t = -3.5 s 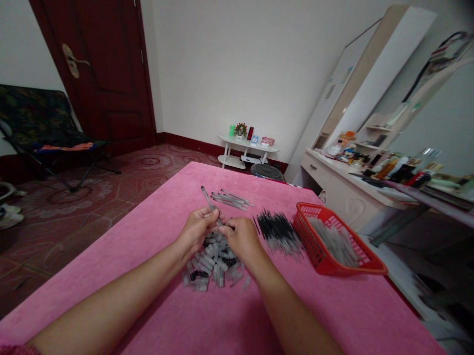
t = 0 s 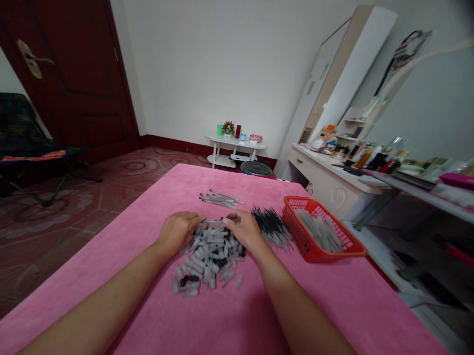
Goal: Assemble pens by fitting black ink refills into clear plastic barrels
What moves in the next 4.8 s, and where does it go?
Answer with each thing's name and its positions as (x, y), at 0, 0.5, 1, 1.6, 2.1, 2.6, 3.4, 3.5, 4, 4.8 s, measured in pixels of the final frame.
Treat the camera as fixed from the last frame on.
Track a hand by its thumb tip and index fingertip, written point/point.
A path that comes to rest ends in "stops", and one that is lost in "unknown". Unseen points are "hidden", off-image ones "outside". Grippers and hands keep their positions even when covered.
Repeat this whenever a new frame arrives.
clear plastic pen barrel: (211, 221) (210, 222) (208, 217) (211, 204) (182, 205) (206, 214) hidden hidden hidden hidden
clear plastic pen barrel: hidden hidden hidden hidden hidden hidden hidden hidden (219, 202) (192, 206)
black ink refill: hidden hidden hidden (225, 215) (257, 207) hidden hidden hidden hidden hidden
left hand: (196, 223)/(204, 221) (195, 224)/(204, 221) (193, 221)/(202, 216) (205, 216)/(202, 197) (180, 199)/(183, 206) (210, 214)/(212, 222) (196, 209)/(197, 211) (196, 210)/(198, 212) (199, 213)/(202, 218) (204, 212)/(203, 214)
right hand: (225, 222)/(226, 222) (227, 224)/(227, 227) (218, 228)/(220, 219) (226, 213)/(226, 220) (264, 215)/(265, 223) (229, 221)/(229, 215) (290, 203)/(288, 199) (267, 207)/(262, 203) (233, 211)/(233, 207) (206, 226)/(205, 231)

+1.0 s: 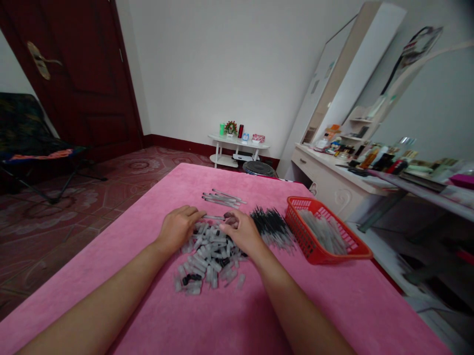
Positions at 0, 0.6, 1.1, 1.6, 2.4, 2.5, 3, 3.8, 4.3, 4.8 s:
clear plastic pen barrel: (210, 217) (213, 203) (185, 204) (208, 213) hidden hidden hidden hidden hidden hidden
clear plastic pen barrel: hidden hidden hidden hidden hidden hidden (221, 202) (194, 205) (183, 199) (208, 215)
black ink refill: hidden (227, 215) (260, 207) hidden hidden hidden hidden hidden hidden hidden
left hand: (195, 221)/(205, 215) (207, 215)/(205, 197) (183, 198)/(186, 205) (213, 213)/(215, 221) (199, 208)/(200, 211) (199, 209)/(200, 211) (202, 213)/(204, 217) (207, 211)/(206, 214) (187, 202)/(189, 202) (199, 219)/(205, 214)
right hand: (221, 227)/(222, 218) (228, 212)/(229, 220) (267, 215)/(268, 223) (232, 220)/(231, 215) (293, 203)/(291, 199) (270, 207)/(265, 203) (235, 210)/(235, 207) (208, 226)/(208, 230) (211, 227)/(214, 223) (225, 214)/(226, 224)

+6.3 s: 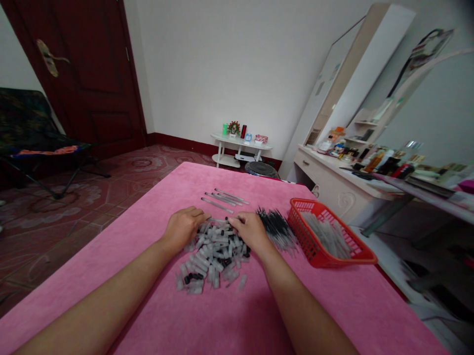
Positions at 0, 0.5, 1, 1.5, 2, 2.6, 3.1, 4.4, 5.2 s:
clear plastic pen barrel: (212, 219) (212, 219) (212, 219) (212, 219) (212, 218) (224, 204) (204, 207) (252, 198) hidden
left hand: (201, 221)/(209, 218) (202, 221)/(208, 219) (203, 222)/(208, 220) (203, 222)/(208, 220) (196, 221)/(206, 217) (202, 209)/(199, 188) (211, 209)/(213, 206) (209, 207)/(211, 208) (190, 202)/(191, 205)
right hand: (230, 219)/(232, 229) (227, 225)/(229, 221) (230, 223)/(231, 228) (228, 225)/(229, 226) (233, 228)/(231, 223) (234, 215)/(234, 218) (223, 222)/(223, 224) (257, 212)/(254, 202) (233, 212)/(230, 208)

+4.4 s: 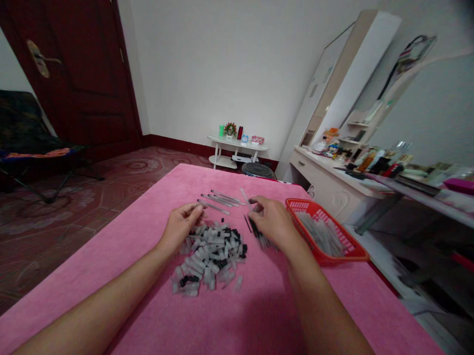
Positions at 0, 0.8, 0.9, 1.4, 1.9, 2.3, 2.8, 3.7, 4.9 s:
clear plastic pen barrel: (214, 207) (214, 207) (212, 205) (208, 194) (192, 202) (192, 208) (209, 217) stops
left hand: (204, 208)/(206, 210) (185, 204)/(186, 207) (184, 204)/(186, 207) (192, 204)/(194, 204) (203, 207)/(204, 212) (196, 210)/(198, 208) (196, 221)/(204, 216) (197, 222)/(203, 219) (197, 222)/(202, 220)
right hand: (252, 213)/(249, 202) (229, 213)/(226, 209) (226, 213)/(224, 209) (218, 206)/(215, 207) (201, 221)/(204, 232) (212, 220)/(215, 213) (225, 213)/(228, 225) (225, 217)/(227, 227) (224, 221)/(225, 223)

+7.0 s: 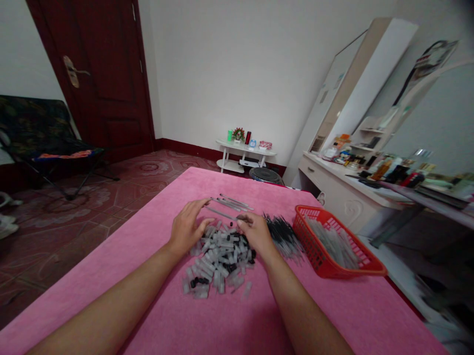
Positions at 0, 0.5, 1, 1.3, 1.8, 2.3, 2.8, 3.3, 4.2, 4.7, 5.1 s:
clear plastic pen barrel: (221, 213) (219, 214) (191, 205) (208, 212) (285, 202) hidden hidden hidden hidden hidden hidden
clear plastic pen barrel: hidden hidden hidden hidden hidden hidden (226, 204) (218, 219) (211, 227) (208, 225) (216, 226)
black ink refill: hidden (229, 222) (258, 214) hidden hidden hidden hidden hidden hidden hidden hidden
left hand: (211, 218)/(211, 202) (216, 219)/(217, 209) (191, 201)/(193, 207) (214, 210)/(215, 214) (208, 210)/(208, 208) (206, 211)/(206, 209) (205, 211)/(207, 211) (208, 220)/(220, 214) (213, 230)/(217, 234) (217, 232)/(220, 227) (219, 227)/(210, 238)
right hand: (238, 222)/(236, 222) (230, 223)/(230, 227) (263, 223)/(260, 230) (251, 219)/(251, 216) (289, 212)/(287, 207) (269, 214)/(265, 211) (236, 213)/(237, 210) (225, 224)/(225, 232) (228, 234)/(226, 239) (228, 230)/(225, 237) (229, 231)/(220, 230)

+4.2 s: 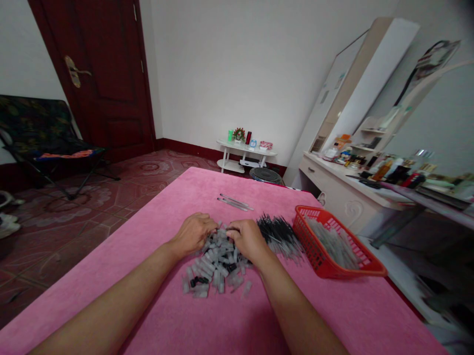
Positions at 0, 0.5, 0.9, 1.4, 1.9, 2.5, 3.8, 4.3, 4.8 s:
clear plastic pen barrel: (211, 227) (208, 224) (216, 225) (219, 225) (213, 221) (205, 204) (208, 214) stops
left hand: (213, 230)/(217, 233) (217, 232)/(220, 227) (218, 227)/(209, 237) (220, 229)/(217, 232) (213, 223)/(211, 232) (207, 204)/(206, 202) (209, 211)/(205, 209) stops
right hand: (228, 234)/(226, 239) (228, 230)/(225, 237) (229, 230)/(220, 230) (231, 226)/(226, 232) (236, 225)/(232, 217) (230, 220)/(226, 219) (225, 227)/(227, 228) (227, 227)/(228, 232) (226, 231)/(227, 231)

